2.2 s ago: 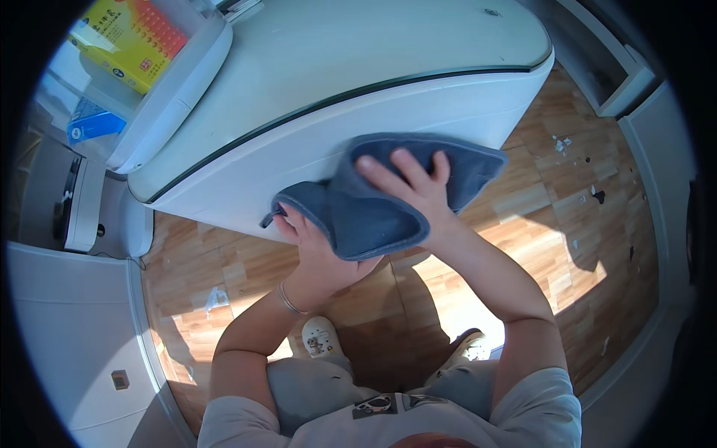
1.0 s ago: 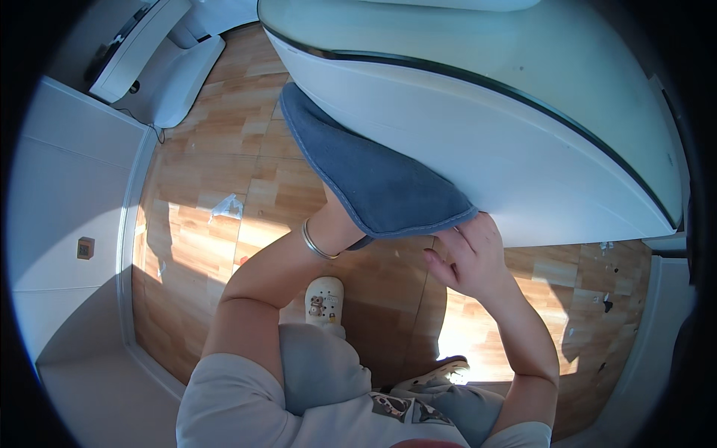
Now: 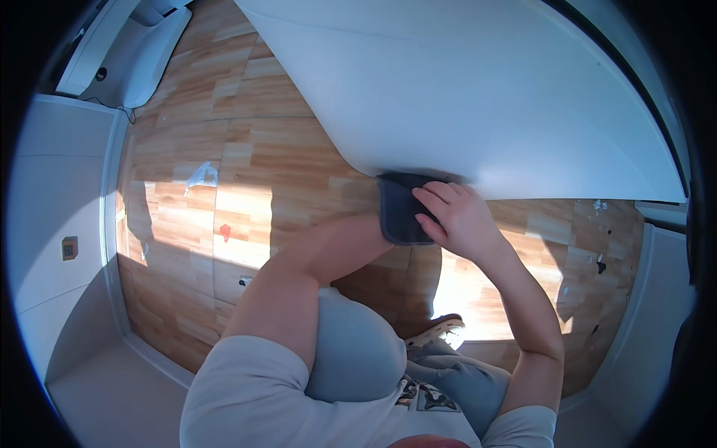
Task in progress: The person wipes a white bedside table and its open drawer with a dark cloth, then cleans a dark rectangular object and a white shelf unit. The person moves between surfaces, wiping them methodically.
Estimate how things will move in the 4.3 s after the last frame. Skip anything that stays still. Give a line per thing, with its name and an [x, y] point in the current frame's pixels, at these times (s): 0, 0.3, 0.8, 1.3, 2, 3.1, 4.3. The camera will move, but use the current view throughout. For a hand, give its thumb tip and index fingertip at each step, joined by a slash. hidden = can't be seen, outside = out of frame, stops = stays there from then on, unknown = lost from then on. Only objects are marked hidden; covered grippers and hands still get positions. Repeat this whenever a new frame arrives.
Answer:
dark blue cloth: [409, 204] [385, 200] [430, 186] [475, 175] [544, 190] [535, 182] [577, 182]
left hand: [400, 163]/[422, 167] [388, 145]/[411, 151] [437, 173]/[453, 179] [477, 175]/[482, 174] [546, 191]/[546, 186] [543, 197]/[537, 183] [532, 197]/[535, 185]
right hand: [422, 218]/[419, 194] [443, 220]/[441, 195] [423, 242]/[423, 216] [503, 194]/[524, 180] [548, 196]/[562, 190] [550, 182]/[546, 169] [557, 171]/[613, 179]

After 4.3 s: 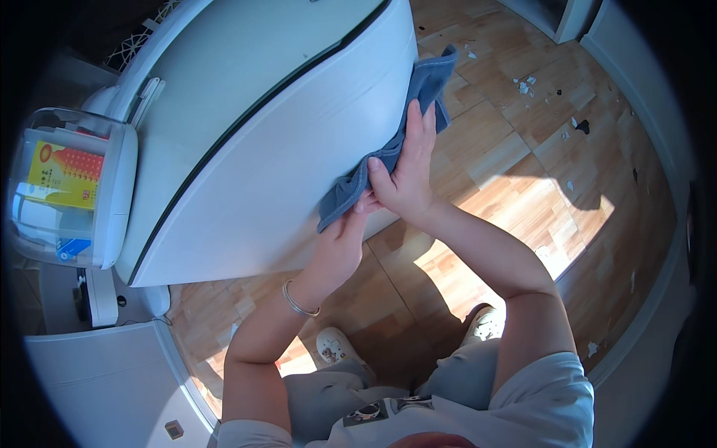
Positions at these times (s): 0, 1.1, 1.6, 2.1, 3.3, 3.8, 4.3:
dark blue cloth: [392, 146] [224, 89] [248, 110] [171, 179] [136, 196] [115, 231] [137, 236]
left hand: [366, 204]/[377, 184] [237, 231]/[192, 199] [247, 242]/[202, 201] [206, 294]/[159, 280] [183, 276]/[153, 253] [190, 279]/[164, 259] [182, 278]/[154, 256]
right hand: [362, 165]/[406, 103] [204, 145]/[197, 123] [256, 122]/[248, 76] [176, 242]/[155, 224] [161, 224]/[124, 222] [120, 265]/[107, 262] [150, 268]/[125, 268]

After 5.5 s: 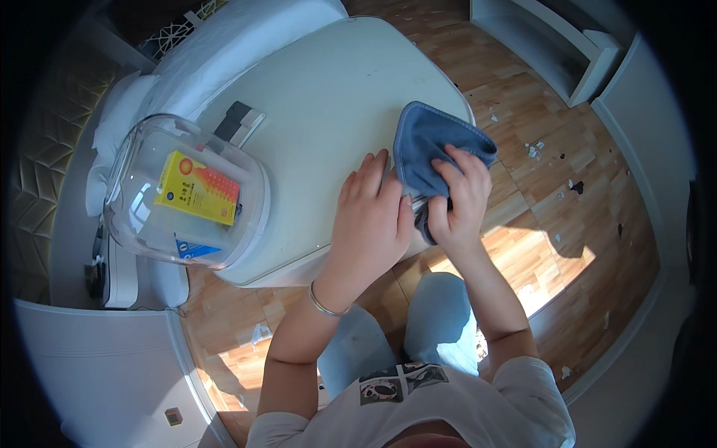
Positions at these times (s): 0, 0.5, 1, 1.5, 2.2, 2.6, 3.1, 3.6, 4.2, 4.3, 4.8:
dark blue cloth: [437, 151] [449, 98] [437, 131] [433, 135] [413, 151] [431, 113] [391, 73] [322, 108] [421, 88] [444, 99] [407, 72]
left hand: [410, 202]/[401, 166] [450, 170]/[435, 127] [443, 173]/[422, 121] [453, 171]/[425, 115] [393, 150]/[372, 136] [441, 108]/[426, 85] [402, 72]/[400, 66] [345, 116]/[327, 104] [456, 101]/[442, 83] [454, 106]/[449, 90] [457, 106]/[433, 76]
right hand: [441, 189]/[438, 162] [438, 88]/[443, 70] [435, 136]/[424, 133] [429, 155]/[414, 143] [455, 159]/[451, 133] [449, 153]/[462, 108] [403, 166]/[418, 110] [404, 177]/[405, 137] [458, 144]/[469, 100] [457, 142]/[463, 96] [416, 80]/[412, 65]

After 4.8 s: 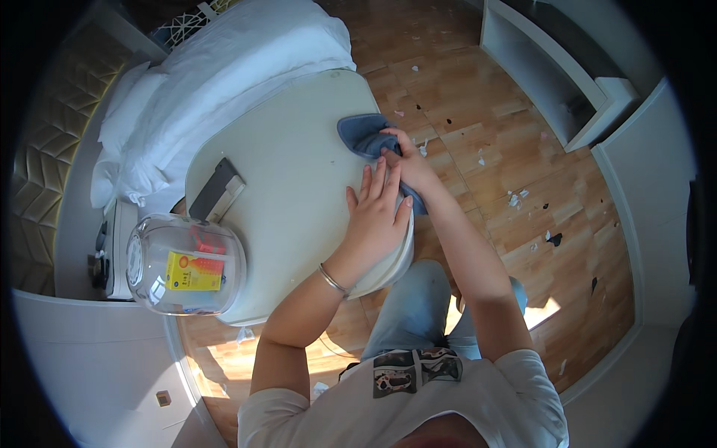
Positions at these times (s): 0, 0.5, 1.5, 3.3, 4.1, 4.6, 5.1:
dark blue cloth: [375, 143] [409, 228] [404, 207] [406, 238] [397, 229] [407, 245] [397, 242]
left hand: [407, 200]/[391, 164] [408, 219]/[402, 184] [407, 216]/[400, 183] [433, 260]/[417, 234] [420, 235]/[393, 230] [424, 255]/[402, 241] [431, 266]/[419, 240]
right hand: [382, 154]/[382, 135] [410, 223]/[402, 212] [403, 227]/[397, 213] [400, 245]/[396, 237] [388, 237]/[387, 228] [404, 253]/[400, 251] [399, 258]/[391, 245]

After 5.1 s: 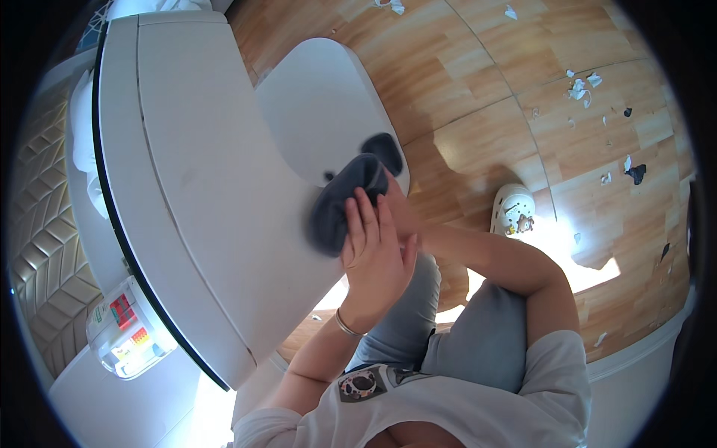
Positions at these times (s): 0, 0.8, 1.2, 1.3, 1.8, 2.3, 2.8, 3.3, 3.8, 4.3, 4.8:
dark blue cloth: [352, 196] [277, 221] [216, 280] [161, 248] [112, 117] [135, 85] [207, 169] [178, 46] [194, 126] [157, 57] [232, 20]
left hand: [411, 238]/[382, 197] [410, 312]/[355, 270] [350, 411]/[293, 398] [296, 390]/[217, 355] [160, 198]/[136, 136] [169, 186]/[143, 130] [165, 191]/[164, 133] [189, 198]/[180, 138] [206, 202]/[196, 153] [141, 54]/[147, 62] [140, 50]/[140, 55]
right hand: [362, 218]/[354, 189] [252, 244]/[213, 176] [224, 285]/[184, 267] [197, 236]/[170, 217] [131, 162]/[98, 118] [142, 69]/[137, 23] [194, 174]/[218, 152] [172, 28]/[199, 19] [195, 111]/[222, 60] [161, 51]/[190, 49] [215, 7]/[255, 20]

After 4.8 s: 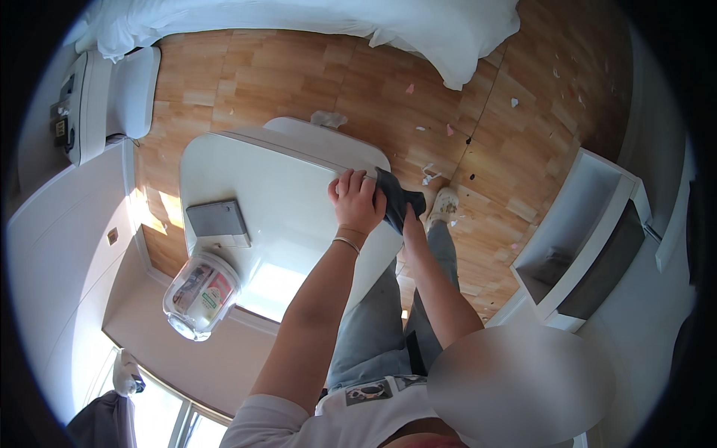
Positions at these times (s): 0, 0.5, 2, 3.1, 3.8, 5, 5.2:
dark blue cloth: [397, 199] [369, 186] [239, 145] [286, 115] [357, 104] [425, 148] [417, 132]
white table drawer: [294, 149] [294, 149] hidden [312, 116] [321, 118] stops
left hand: [377, 190]/[371, 183] [381, 218]/[373, 214] [250, 152]/[247, 153] [295, 110]/[296, 120] [386, 114]/[375, 125] [389, 103]/[409, 104] [366, 94]/[388, 94]
right hand: [404, 199]/[398, 206] [369, 178]/[365, 177] [248, 148]/[244, 140] [256, 111]/[275, 121] [313, 81]/[307, 89] [351, 118]/[350, 118] [340, 118]/[341, 121]

